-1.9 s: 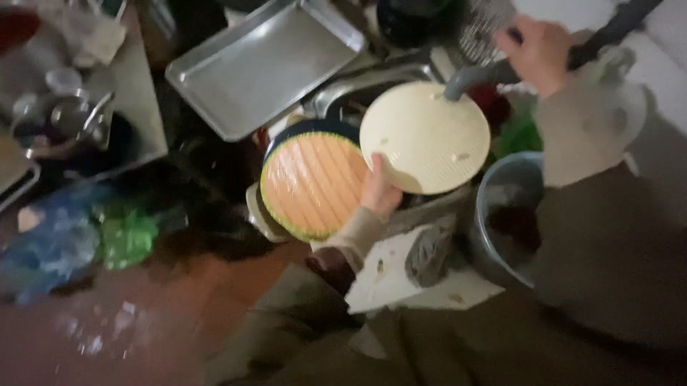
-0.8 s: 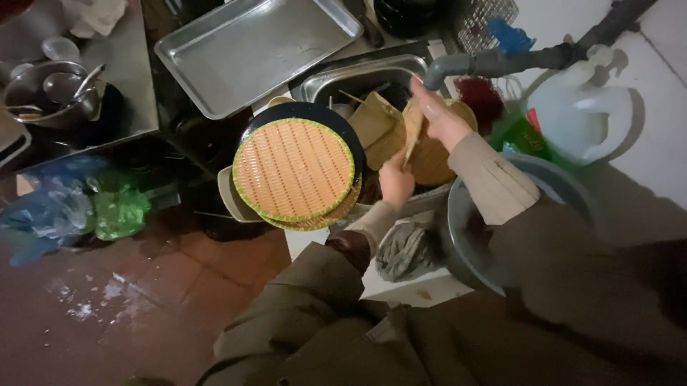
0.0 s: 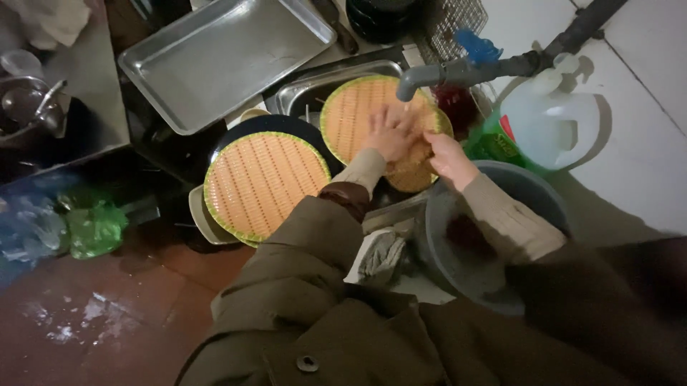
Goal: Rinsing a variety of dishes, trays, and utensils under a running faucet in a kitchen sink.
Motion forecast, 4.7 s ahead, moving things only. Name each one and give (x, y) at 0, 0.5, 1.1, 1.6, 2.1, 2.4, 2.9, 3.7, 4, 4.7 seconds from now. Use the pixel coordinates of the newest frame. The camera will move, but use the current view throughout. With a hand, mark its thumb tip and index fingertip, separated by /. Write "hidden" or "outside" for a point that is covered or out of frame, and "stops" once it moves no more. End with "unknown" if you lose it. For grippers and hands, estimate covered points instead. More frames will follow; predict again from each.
round woven-pattern plate with green rim: (378, 120) (371, 114) (373, 101) (376, 115) (376, 124) (380, 129) (380, 133) (319, 62) (398, 21) (345, 58)
left hand: (424, 133)/(418, 115) (332, 117)/(323, 107) (343, 118)/(335, 102) (343, 124)/(335, 117) (339, 140)/(329, 135) (344, 143)/(337, 133) (338, 141)/(332, 124) (271, 83)/(270, 59) outside (306, 74)/(296, 51)
right hand: (411, 119)/(429, 130) (411, 113)/(419, 114) (386, 98)/(387, 96) (391, 64)/(391, 77) (406, 64)/(402, 61) (363, 143)/(349, 121) (380, 94)/(383, 90) (485, 61)/(477, 60) (463, 35)/(464, 42) (420, 105)/(421, 130)

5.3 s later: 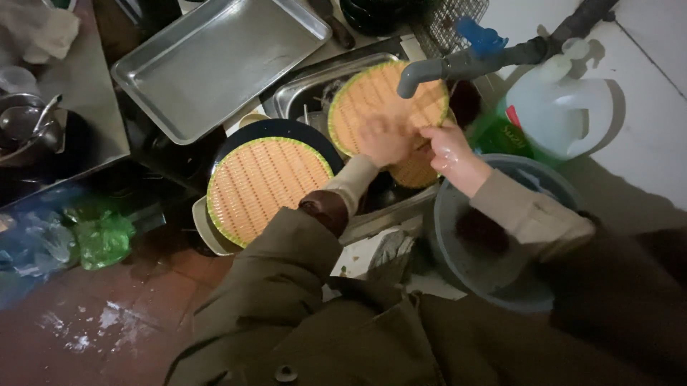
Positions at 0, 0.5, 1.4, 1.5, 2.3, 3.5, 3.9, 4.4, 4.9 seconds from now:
round woven-pattern plate with green rim: (388, 110) (392, 119) (406, 105) (403, 104) (409, 103) (379, 122) (398, 123) (400, 129) (388, 116)
left hand: (414, 120)/(396, 107) (424, 119)/(407, 89) (403, 129)/(404, 129) (417, 131)/(412, 125) (408, 141)/(413, 121) (372, 154)/(369, 134) (409, 161)/(407, 130) (428, 97)/(413, 87) (358, 84)/(351, 91)
right hand: (415, 125)/(428, 112) (425, 136)/(431, 129) (420, 130)/(437, 104) (424, 131)/(436, 109) (423, 128)/(440, 107) (371, 127)/(379, 105) (423, 93)/(414, 97) (439, 114)/(420, 124) (427, 127)/(436, 129)

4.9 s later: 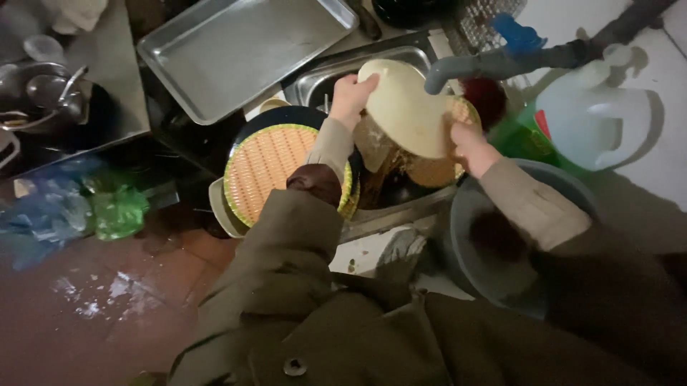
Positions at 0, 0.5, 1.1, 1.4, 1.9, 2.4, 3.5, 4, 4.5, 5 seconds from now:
round woven-pattern plate with green rim: (408, 108) (405, 118) (379, 89) (280, 39) (236, 48) (228, 45) stops
round woven-pattern plate with green rim: (277, 172) (277, 172) (277, 172) (277, 172) (277, 172) (289, 183) (408, 122) (396, 112) (407, 136) (410, 141)
left hand: (380, 73)/(371, 80) (435, 149)/(428, 134) (359, 80)/(357, 68) (254, 48)/(251, 38) (259, 75)/(258, 78) (253, 180)/(233, 163) (320, 186)/(302, 177) (370, 118)/(361, 106) (408, 177)/(407, 136) (450, 105)/(436, 95)
right hand: (446, 124)/(456, 127) (430, 105)/(437, 104) (415, 117)/(411, 122) (401, 103)/(397, 105) (419, 99)/(415, 97) (354, 155)/(360, 151) (453, 119)/(463, 117) (437, 129)/(443, 117) (407, 108)/(405, 109) (445, 114)/(437, 136)

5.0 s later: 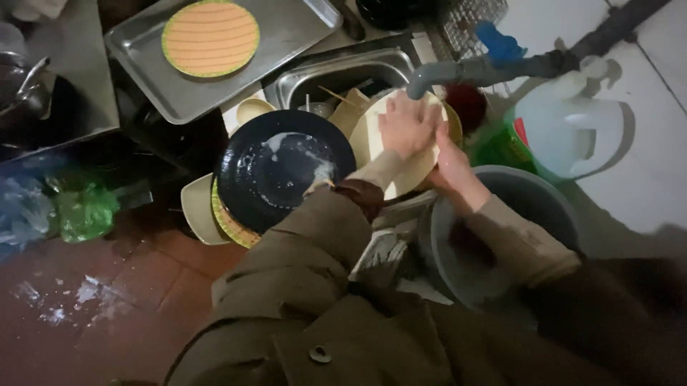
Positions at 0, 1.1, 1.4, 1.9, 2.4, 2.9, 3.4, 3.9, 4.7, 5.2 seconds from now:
round woven-pattern plate with green rim: (397, 144) (387, 126) (422, 119) (398, 118) (351, 68) (200, 59) (193, 43) stops
round black plate: (283, 170) (283, 170) (283, 170) (283, 170) (283, 170) (286, 179) (329, 151) (390, 135) (378, 126) (409, 127)
left hand: (437, 105)/(423, 95) (408, 142)/(420, 126) (415, 118)/(397, 92) (356, 106)/(342, 88) (329, 33)/(327, 38) (200, 64)/(192, 60) (249, 61)/(245, 57) (338, 125)/(333, 125) (420, 138)/(418, 119) (396, 91)/(382, 90)
right hand: (433, 116)/(424, 138) (404, 98)/(410, 109) (464, 94)/(452, 109) (433, 130)/(440, 128) (419, 142)/(405, 117) (344, 155)/(347, 156) (385, 131)/(395, 115) (440, 126)/(463, 119) (429, 97)/(429, 112) (439, 102)/(426, 110)

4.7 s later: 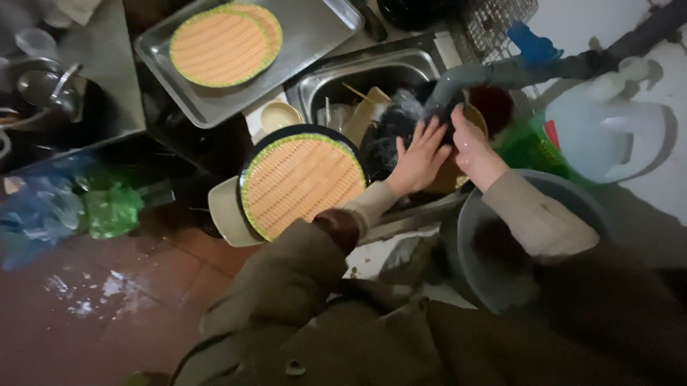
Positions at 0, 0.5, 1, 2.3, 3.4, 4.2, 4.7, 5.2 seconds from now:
round black plate: (408, 135) (438, 135) (412, 107) (338, 66) (229, 36) stops
round woven-pattern plate with green rim: (303, 187) (303, 187) (303, 187) (303, 187) (398, 142) (375, 123) (415, 161) (394, 151)
round black plate: (298, 130) (298, 130) (298, 130) (298, 130) (399, 148) (347, 111) (319, 118) (416, 153)
left hand: (449, 146)/(446, 125) (421, 96)/(405, 94) (390, 78)/(378, 78) (299, 59)/(298, 57) (339, 127)/(325, 112) (339, 115)/(332, 108) (298, 117)/(285, 109) (360, 154)/(358, 155)
right hand: (457, 103)/(455, 118) (471, 110)/(456, 117) (455, 96)/(456, 111) (420, 102)/(412, 105) (445, 137)/(454, 133) (417, 149)/(427, 149) (424, 153)/(434, 157) (466, 181)/(462, 176)

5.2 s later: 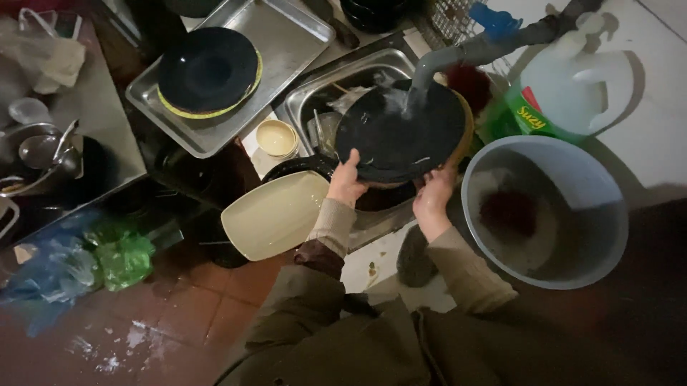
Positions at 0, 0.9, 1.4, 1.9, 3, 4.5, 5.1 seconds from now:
round woven-pattern plate with green rim: (384, 143) (352, 137) (352, 137) (352, 137) (352, 137) (385, 149) (390, 121)
round black plate: (400, 131) (390, 124) (402, 131) (399, 117) (409, 136) (206, 79) (215, 68)
left hand: (352, 152)/(350, 154) (406, 168)/(403, 138) (419, 100)/(413, 91) (351, 98)/(354, 104) (427, 99)/(426, 80) (245, 115)/(233, 111) (365, 137)/(363, 131)
right hand: (455, 156)/(451, 154) (421, 107)/(421, 101) (445, 141)/(440, 133) (450, 132)/(460, 138) (415, 153)/(428, 128) (394, 180)/(401, 171) (395, 143)/(419, 141)

